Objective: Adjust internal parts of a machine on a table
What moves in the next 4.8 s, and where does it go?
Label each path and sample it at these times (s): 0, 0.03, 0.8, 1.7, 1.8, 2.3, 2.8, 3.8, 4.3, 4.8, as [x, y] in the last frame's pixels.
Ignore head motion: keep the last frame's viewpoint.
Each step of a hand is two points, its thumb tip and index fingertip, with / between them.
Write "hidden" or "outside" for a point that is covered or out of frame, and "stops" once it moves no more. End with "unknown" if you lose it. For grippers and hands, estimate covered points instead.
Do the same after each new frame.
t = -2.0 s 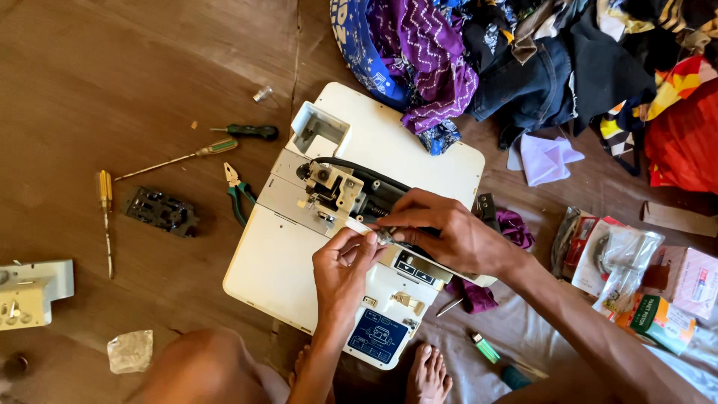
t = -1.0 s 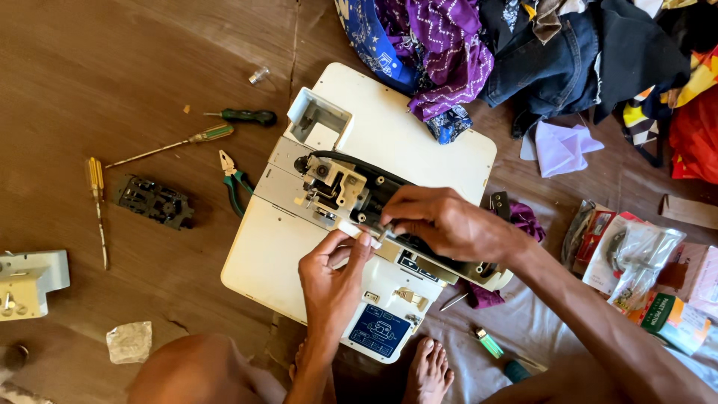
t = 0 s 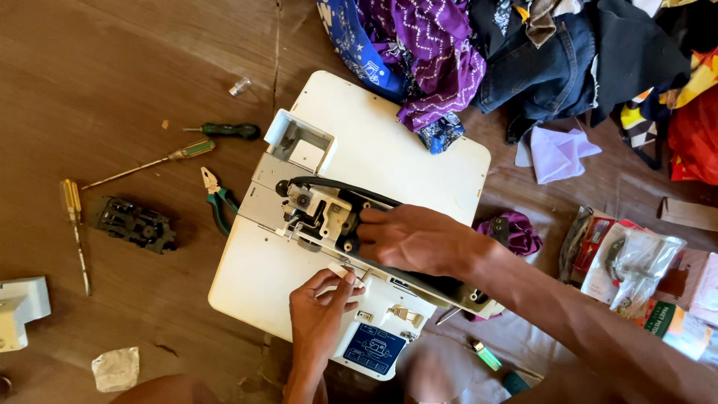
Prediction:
white plastic lever with metal shaft: [343, 274] [344, 274] [346, 268] [346, 267] [347, 269] [350, 268] [345, 273] [336, 282] [320, 289] [343, 277]
small metal machine part: hidden hidden hidden hidden hidden hidden hidden [366, 259] [372, 248] [392, 244]
left hand: [354, 275]/[356, 280] [354, 275]/[357, 281] [357, 269]/[358, 274] [358, 269]/[358, 273] [358, 270]/[358, 277] [359, 269]/[357, 284] [360, 269]/[355, 268] [342, 278]/[341, 276] [326, 294]/[331, 288] [347, 282]/[352, 271]
right hand: [385, 234]/[382, 252] [384, 241]/[380, 254] [366, 250]/[377, 250] [370, 248]/[382, 248] [370, 245]/[384, 248] [397, 249]/[349, 231] [389, 233]/[390, 236] [378, 268]/[368, 252] [384, 254]/[371, 240] [403, 254]/[392, 236]

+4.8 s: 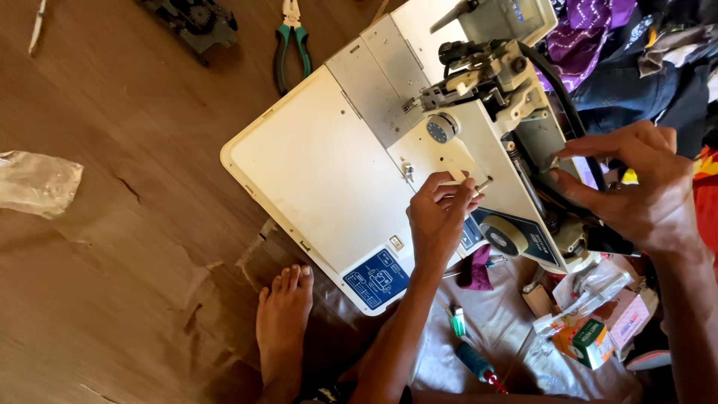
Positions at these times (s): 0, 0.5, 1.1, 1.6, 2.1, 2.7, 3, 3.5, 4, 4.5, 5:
white plastic lever with metal shaft: [460, 180] [462, 178] [463, 177] [464, 180] [475, 163] [484, 165] [493, 162] [505, 158] stops
small metal machine part: [553, 163] [554, 168] [541, 173] [538, 179] [551, 174] hidden hidden hidden hidden hidden hidden
left hand: [475, 184]/[468, 179] [477, 184]/[467, 177] [478, 184]/[464, 177] [482, 180]/[471, 173] [492, 177]/[477, 164] [500, 170]/[482, 166] [508, 167]/[484, 175] [521, 163]/[499, 171] [513, 163]/[495, 166] stops
right hand: [556, 178]/[570, 152] [557, 184]/[572, 159] [548, 185]/[555, 168] [544, 192]/[553, 169] [555, 183]/[556, 163] [564, 167]/[555, 154] [554, 148]/[540, 144] [545, 158]/[562, 157] [533, 167]/[552, 162] [533, 162]/[551, 156] [533, 160]/[552, 156]

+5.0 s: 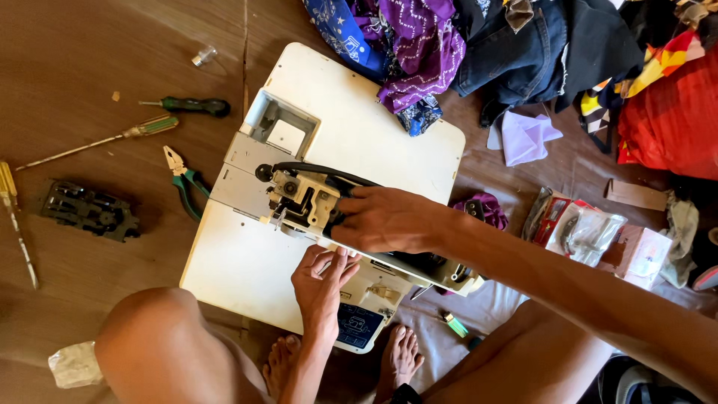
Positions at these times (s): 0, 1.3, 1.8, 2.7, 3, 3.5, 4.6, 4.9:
right hand: [362, 240]/[363, 241] [351, 239]/[361, 244] [372, 247]/[363, 251] [366, 237]/[371, 236] [367, 233]/[374, 248] [378, 237]/[373, 229] [381, 232]/[358, 201] [380, 232]/[363, 203]

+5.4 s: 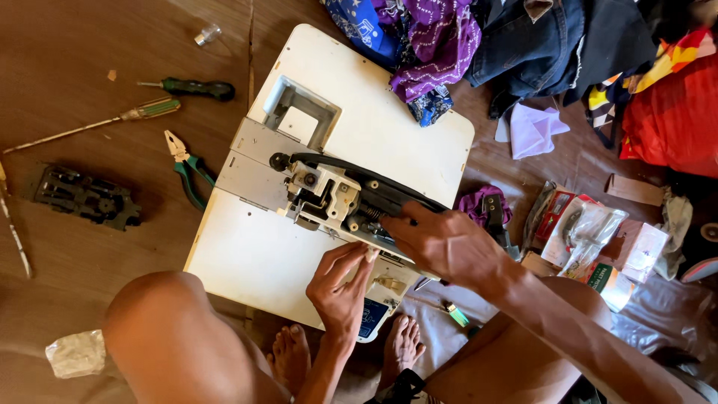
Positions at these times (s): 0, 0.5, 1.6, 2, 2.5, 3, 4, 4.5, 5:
right hand: [406, 230]/[385, 207] [390, 228]/[394, 230] [396, 227]/[389, 235] [396, 231]/[392, 238] [392, 227]/[383, 232] [397, 229]/[381, 231] [394, 244]/[387, 247] [409, 235]/[397, 239] [410, 234]/[398, 242]

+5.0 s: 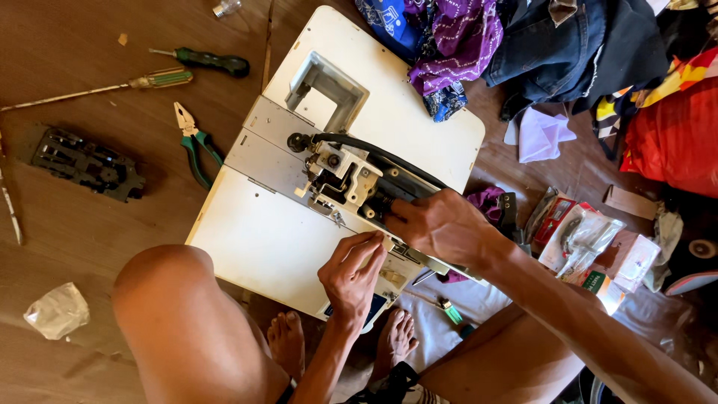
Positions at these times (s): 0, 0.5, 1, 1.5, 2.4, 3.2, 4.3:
right hand: [425, 225]/[412, 232] [391, 220]/[399, 227] [396, 226]/[394, 220] [398, 223]/[396, 217] [398, 226]/[397, 216] [397, 230]/[393, 219] [418, 218]/[408, 201]

